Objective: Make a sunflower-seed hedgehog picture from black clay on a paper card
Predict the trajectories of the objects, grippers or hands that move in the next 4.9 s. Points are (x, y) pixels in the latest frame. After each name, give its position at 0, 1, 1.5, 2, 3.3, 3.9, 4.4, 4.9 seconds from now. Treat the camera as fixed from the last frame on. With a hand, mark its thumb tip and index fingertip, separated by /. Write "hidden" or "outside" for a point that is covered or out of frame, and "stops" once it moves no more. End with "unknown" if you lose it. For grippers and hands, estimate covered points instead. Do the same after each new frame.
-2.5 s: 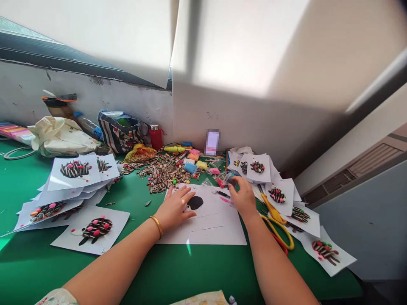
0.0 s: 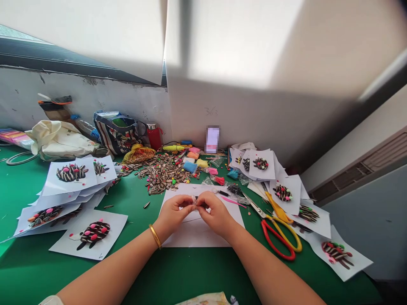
small clear plastic clay bag: (196, 202) (196, 204) (196, 201) (203, 192) (242, 211) stops
small piece of brown clay: hidden hidden hidden (190, 198) (195, 205) (195, 206) (194, 206) (192, 203)
left hand: (196, 205)/(195, 203) (194, 207)/(199, 204) (193, 206)/(197, 205) (188, 199)/(192, 196) (197, 206)/(194, 209) (197, 206)/(195, 211) (197, 205)/(195, 209) (192, 199)/(196, 206)
right hand: (200, 206)/(199, 207) (197, 207)/(201, 205) (198, 205)/(202, 204) (206, 197)/(209, 197) (195, 210)/(192, 203) (193, 211)/(190, 207) (195, 209)/(190, 205) (194, 209)/(188, 199)

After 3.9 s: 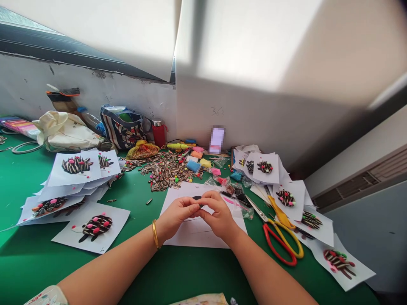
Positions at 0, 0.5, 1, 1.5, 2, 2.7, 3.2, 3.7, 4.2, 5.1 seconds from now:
small piece of brown clay: (198, 205) (198, 205) (196, 202) (195, 199) (195, 200) (198, 203) (197, 205) (195, 207) (215, 194) hidden
left hand: (201, 205)/(199, 210) (201, 204)/(198, 208) (197, 199)/(199, 205) (197, 200)/(198, 204) (197, 198)/(199, 202) (200, 203)/(202, 204) (201, 205)/(202, 204) (199, 203)/(197, 211) (198, 210)/(200, 196) (197, 220)/(200, 195)
right hand: (197, 210)/(194, 206) (199, 208)/(194, 204) (198, 208)/(192, 198) (199, 207)/(192, 198) (194, 212)/(192, 193) (196, 210)/(191, 199) (195, 212)/(192, 198) (198, 210)/(193, 204) (215, 195)/(213, 192) (215, 214)/(209, 208)

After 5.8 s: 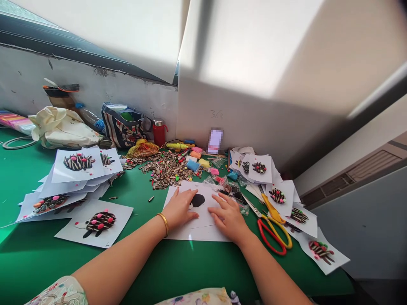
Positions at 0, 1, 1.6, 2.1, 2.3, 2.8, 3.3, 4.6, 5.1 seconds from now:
pink plastic clay knife: hidden hidden hidden hidden hidden hidden (226, 199) (214, 201) (212, 202)
left hand: (197, 214)/(199, 191) (199, 217)/(201, 192) (199, 217)/(201, 193) (199, 216)/(201, 193) (199, 217)/(201, 193) (200, 217)/(201, 193) (202, 223)/(204, 196) (202, 219)/(200, 192) (202, 219)/(200, 192)
right hand: (215, 213)/(209, 207) (218, 212)/(212, 204) (213, 212)/(210, 204) (215, 209)/(210, 200) (213, 211)/(208, 203) (213, 210)/(208, 205) (230, 200)/(227, 198) (218, 205)/(215, 202) (216, 205)/(212, 205)

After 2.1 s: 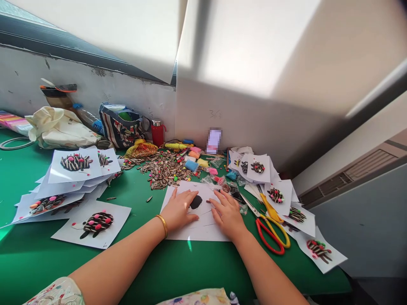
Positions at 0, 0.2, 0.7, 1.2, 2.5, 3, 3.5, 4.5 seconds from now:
pink plastic clay knife: hidden hidden hidden (224, 199) (211, 201) (210, 202) (214, 208) hidden
right hand: (213, 209)/(209, 200) (211, 211)/(206, 203) (212, 210)/(206, 205) (229, 200)/(225, 198) (217, 205)/(213, 202) (214, 205)/(211, 205) (220, 209)/(217, 208) (206, 203)/(204, 203)

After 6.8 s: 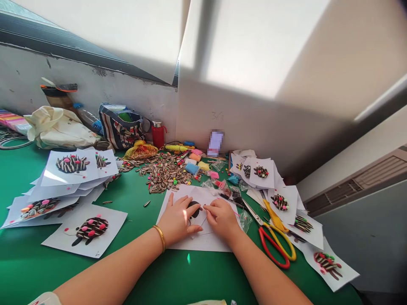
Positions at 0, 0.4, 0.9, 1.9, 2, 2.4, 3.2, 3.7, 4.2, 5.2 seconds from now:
small cut-off bit of brown clay: hidden (204, 206) (207, 205) (201, 215) (201, 216) (203, 216) (203, 216) (203, 216) hidden hidden
left hand: (201, 231)/(201, 207) (204, 232)/(202, 209) (203, 229)/(200, 203) (203, 230)/(201, 204) (203, 230)/(201, 203) (203, 228)/(200, 202) (189, 203)/(193, 196) (186, 205)/(195, 199) stops
right hand: (208, 210)/(202, 208) (210, 207)/(203, 201) (210, 207)/(207, 207) (202, 217)/(202, 218) (201, 218)/(201, 219) (213, 210)/(209, 207) (213, 196)/(211, 197) (215, 202)/(207, 199) (213, 219)/(202, 213) (216, 218)/(204, 213)

